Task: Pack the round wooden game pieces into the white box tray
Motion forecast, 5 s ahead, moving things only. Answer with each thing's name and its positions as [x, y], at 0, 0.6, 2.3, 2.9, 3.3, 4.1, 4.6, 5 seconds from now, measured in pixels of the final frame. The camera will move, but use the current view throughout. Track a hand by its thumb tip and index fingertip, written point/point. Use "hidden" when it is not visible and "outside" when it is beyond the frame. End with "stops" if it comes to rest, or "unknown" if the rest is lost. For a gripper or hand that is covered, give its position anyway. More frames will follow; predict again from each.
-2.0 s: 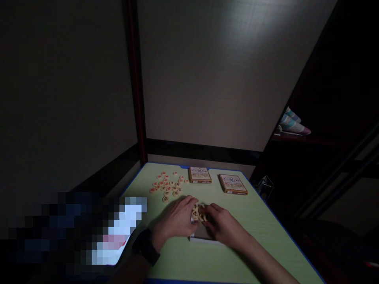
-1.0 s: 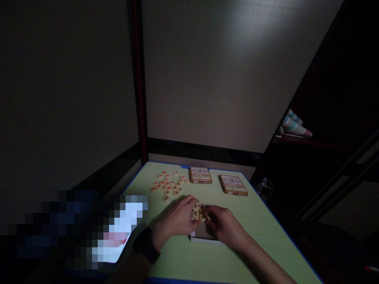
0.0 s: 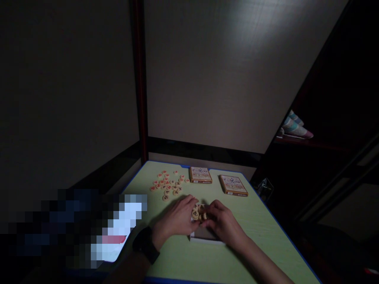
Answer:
round wooden game piece: hidden hidden hidden [175, 181] [193, 196] [196, 225] stops
left hand: [198, 222]/[199, 210] [195, 221]/[199, 209] [179, 197]/[183, 192] [178, 197]/[182, 194] [178, 197]/[183, 196] [179, 195]/[180, 194] [195, 197]/[192, 194] [196, 203]/[194, 198]
right hand: [200, 222]/[200, 215] [208, 219]/[203, 216] [193, 200]/[184, 196] [179, 186]/[175, 186] [195, 197]/[190, 199] [200, 229]/[192, 229] [196, 204]/[193, 192] [198, 205]/[193, 201]

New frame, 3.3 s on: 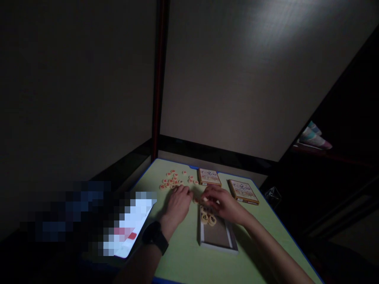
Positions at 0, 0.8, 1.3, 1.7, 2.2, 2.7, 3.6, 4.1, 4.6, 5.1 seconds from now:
round wooden game piece: [205, 200] [206, 229] [206, 228] [206, 228] [206, 229] [204, 228] stops
left hand: [187, 198]/[191, 198] [188, 197]/[189, 195] [206, 200]/[202, 197] [206, 206]/[205, 201] [198, 205]/[205, 204] [199, 205]/[203, 208] [178, 196]/[177, 190] [182, 196]/[181, 192] [181, 198]/[182, 192] [180, 194]/[180, 192]
right hand: [206, 201]/[201, 202] [210, 234]/[201, 233] [207, 208]/[204, 195] [209, 209]/[204, 205] [208, 234]/[199, 226] [205, 232]/[199, 225] [221, 202]/[216, 204] [221, 201]/[218, 204] [215, 196]/[211, 197] [189, 196]/[186, 196]

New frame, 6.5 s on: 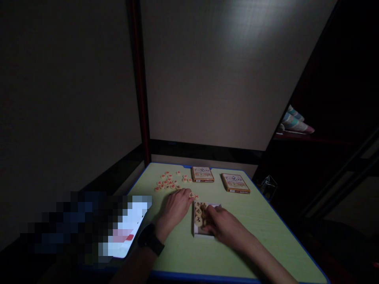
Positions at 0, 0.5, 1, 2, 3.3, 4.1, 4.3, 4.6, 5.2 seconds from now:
left hand: [191, 199]/[190, 198] [193, 200]/[191, 198] [198, 205]/[201, 202] [197, 205]/[199, 205] [176, 197]/[175, 194] [171, 196]/[175, 194] [171, 196]/[174, 194] [170, 197]/[173, 193] [174, 198]/[174, 196]
right hand: [209, 227]/[205, 217] [208, 227]/[204, 219] [204, 209]/[198, 202] [209, 226]/[204, 221] [214, 196]/[210, 197] [214, 195]/[210, 197] [208, 189]/[204, 191] [182, 191]/[180, 189] [177, 182]/[173, 183]

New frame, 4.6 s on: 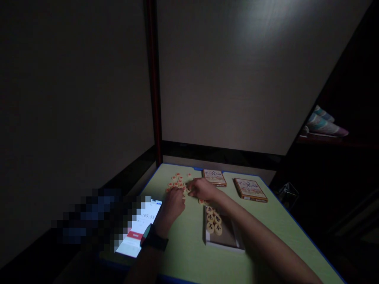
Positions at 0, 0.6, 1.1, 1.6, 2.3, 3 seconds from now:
round wooden game piece: hidden hidden [187, 179] [224, 216] [225, 231] [227, 237]
left hand: [181, 199]/[183, 195] [185, 201]/[184, 198] [184, 201]/[184, 198] [191, 194]/[193, 193] [206, 208]/[212, 205] [210, 225]/[212, 211]
right hand: [193, 194]/[191, 192] [188, 185]/[184, 185] [191, 183]/[188, 182] [226, 218]/[218, 217] [231, 236]/[224, 231] [239, 239]/[226, 238]

